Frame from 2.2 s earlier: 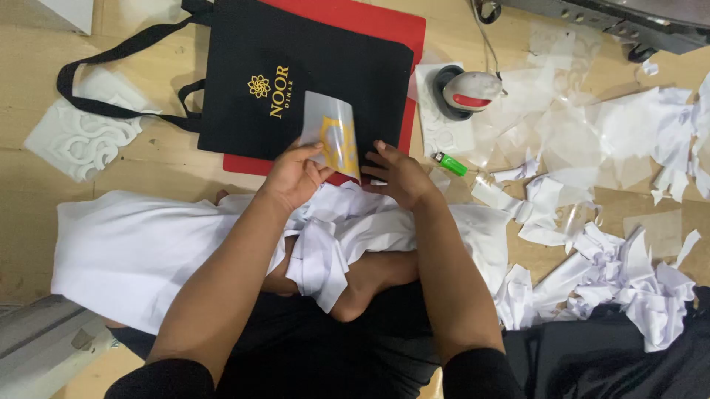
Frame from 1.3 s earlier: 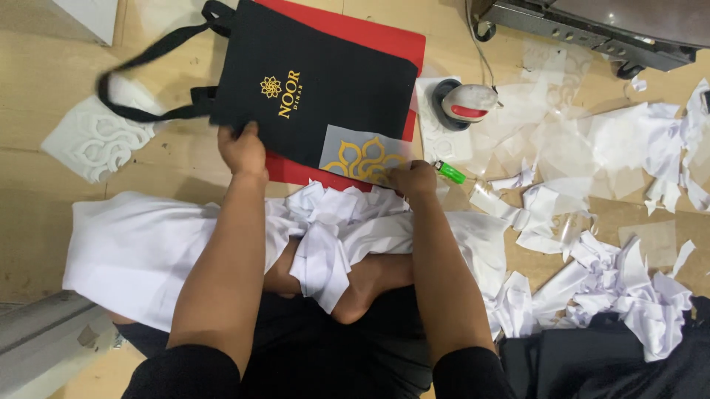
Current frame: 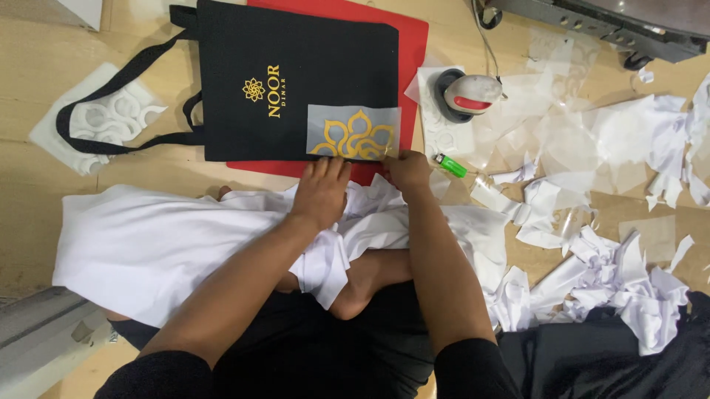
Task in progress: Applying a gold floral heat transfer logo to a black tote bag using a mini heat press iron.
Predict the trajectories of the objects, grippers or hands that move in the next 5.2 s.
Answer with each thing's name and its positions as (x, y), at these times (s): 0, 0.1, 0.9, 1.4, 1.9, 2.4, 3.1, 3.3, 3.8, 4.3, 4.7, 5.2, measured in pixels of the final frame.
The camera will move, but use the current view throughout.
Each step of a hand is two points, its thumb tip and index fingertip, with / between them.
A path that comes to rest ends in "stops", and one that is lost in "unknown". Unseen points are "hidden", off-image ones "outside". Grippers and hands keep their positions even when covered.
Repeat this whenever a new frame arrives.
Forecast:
white and red mini heat press iron: (473, 93) (473, 93) (473, 93) (473, 93) (473, 93) (473, 93) (473, 93) (473, 93) (473, 93) (465, 94) (384, 156) (384, 158)
left hand: (341, 193)/(340, 167) (341, 193)/(340, 158) (349, 200)/(343, 169) (342, 195)/(340, 161) (344, 196)/(338, 159) (340, 199)/(345, 161) (344, 203)/(345, 163) (342, 202)/(346, 163) (345, 199)/(350, 162) (343, 202)/(347, 163) (343, 197)/(346, 161) (327, 204)/(319, 170)
right hand: (384, 157)/(386, 163) (388, 163)/(391, 169) (392, 161)/(397, 171) (390, 162)/(392, 166) (390, 161)/(395, 163) (388, 161)/(393, 165) (390, 163)/(392, 166) (389, 164)/(392, 166) (413, 141)/(432, 133) (449, 109)/(471, 88) (368, 146)/(382, 149) (373, 146)/(385, 146)

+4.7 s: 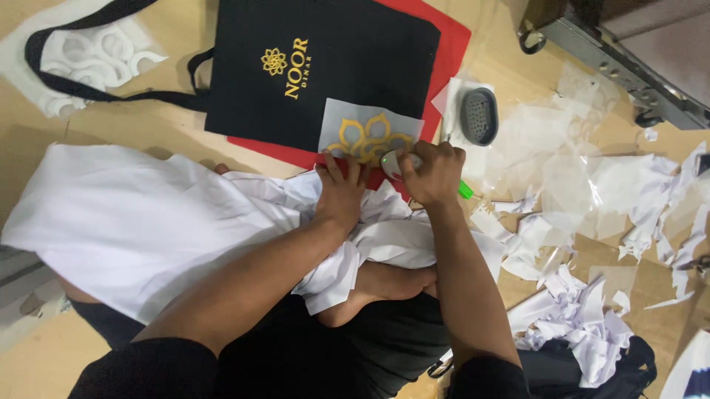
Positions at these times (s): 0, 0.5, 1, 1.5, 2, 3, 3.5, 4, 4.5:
white and red mini heat press iron: (406, 164) (405, 166) (404, 167) (402, 168) (392, 163) (396, 165) (368, 156) (445, 128) (352, 155)
left hand: (355, 198)/(365, 161) (338, 203)/(336, 166) (335, 201)/(324, 163) (340, 200)/(319, 159) (338, 201)/(319, 158) (337, 194)/(320, 158) (335, 191)/(318, 161) (339, 186)/(318, 157) (330, 175)/(327, 165)
right hand: (400, 155)/(412, 161) (403, 155)/(414, 157) (402, 157)/(412, 161) (401, 156)/(410, 160) (405, 148)/(401, 149) (402, 149)/(405, 157) (363, 145)/(373, 145) (478, 111)/(462, 121) (355, 138)/(359, 142)

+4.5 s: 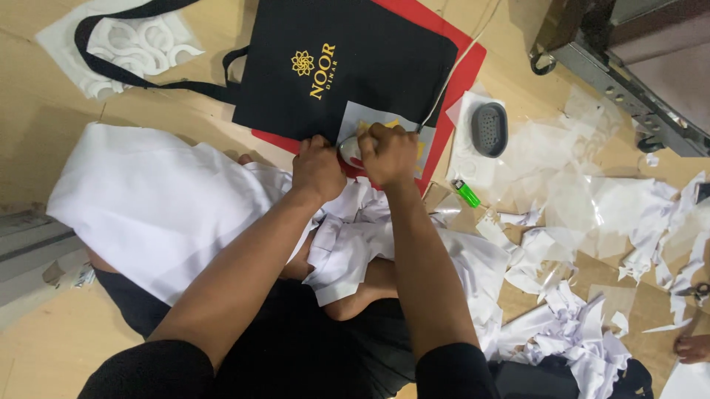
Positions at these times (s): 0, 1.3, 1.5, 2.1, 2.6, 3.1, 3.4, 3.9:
left hand: (337, 170)/(335, 159) (318, 165)/(312, 144) (312, 167)/(306, 156) (268, 213)/(266, 183) (360, 272)/(382, 240) (369, 326)/(388, 283) (391, 320)/(417, 282) (389, 315)/(415, 286)
right hand: (366, 133)/(369, 138) (358, 135)/(362, 135) (375, 130)/(383, 102) (521, 300)/(549, 294) (515, 299)/(537, 288) (509, 296)/(529, 285) (505, 295)/(524, 283) (500, 283)/(521, 271)

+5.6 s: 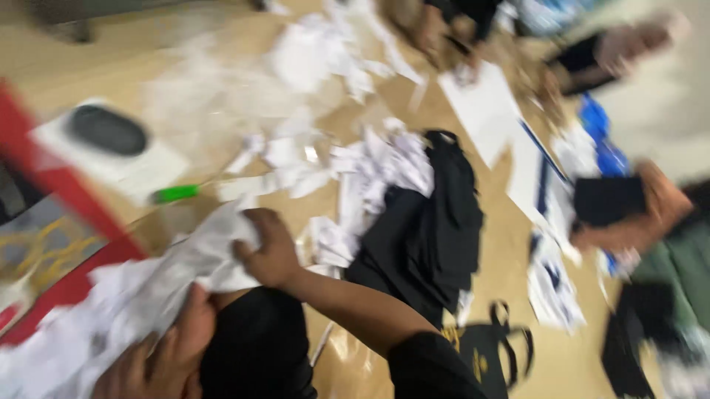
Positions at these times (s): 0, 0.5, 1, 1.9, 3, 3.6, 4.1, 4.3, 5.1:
white and red mini heat press iron: (11, 305) (11, 305) (11, 305) (11, 305) outside outside outside outside outside
right hand: (239, 241)/(249, 210) (271, 246)/(279, 213) (296, 235)/(309, 209) (285, 208)/(301, 188) outside outside (2, 170)/outside outside outside

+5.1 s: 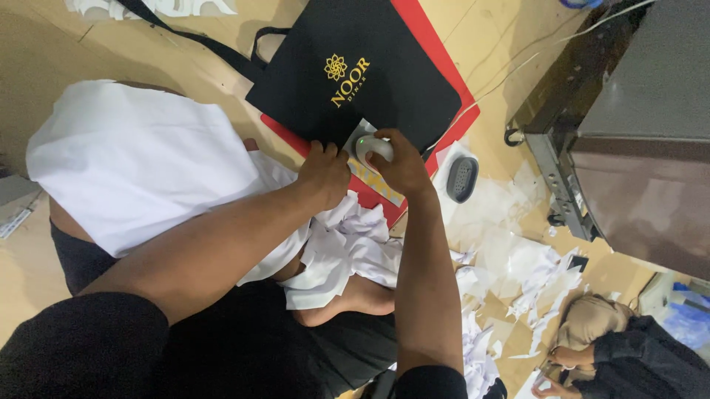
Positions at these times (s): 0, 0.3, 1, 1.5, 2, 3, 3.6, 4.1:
white and red mini heat press iron: (374, 151) (383, 150) (417, 166) (405, 161) (408, 161) (421, 176) stops
left hand: (337, 182)/(336, 171) (336, 184)/(335, 172) (336, 182)/(338, 169) (334, 184)/(338, 171) (337, 183)/(340, 171) (338, 186)/(342, 178) (338, 209)/(340, 197) (335, 213)/(337, 201)
right hand: (368, 155)/(376, 136) (380, 143)/(390, 130) (423, 147)/(430, 147) (410, 144)/(420, 141) (412, 143)/(421, 141) (455, 232)/(480, 222) (445, 248)/(443, 239) (398, 273)/(394, 266)

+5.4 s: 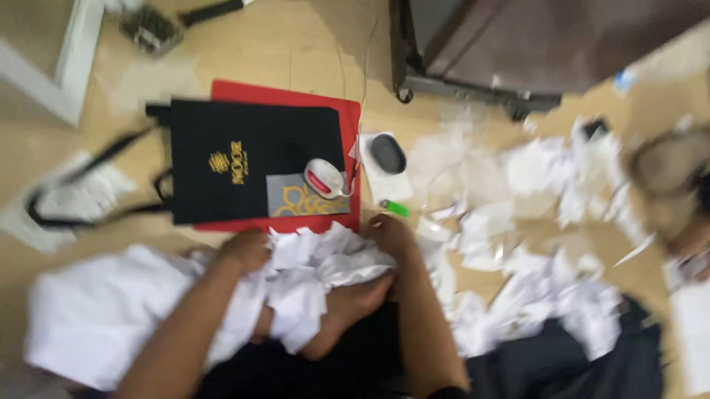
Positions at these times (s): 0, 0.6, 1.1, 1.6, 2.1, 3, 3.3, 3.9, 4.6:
white and red mini heat press iron: (324, 178) (324, 178) (324, 178) (307, 177) (320, 172) (301, 192) (298, 193) (297, 191) (263, 179)
left hand: (268, 253)/(267, 240) (264, 240)/(262, 236) (265, 245)/(262, 238) (256, 231)/(259, 210) (252, 226)/(255, 212) stops
right hand: (370, 229)/(372, 225) (366, 239)/(364, 238) (368, 232)/(371, 229) (312, 186)/(322, 163) (322, 184)/(332, 156) (309, 200)/(309, 172) (311, 203)/(301, 174) (312, 200)/(304, 173) (278, 189)/(266, 160)

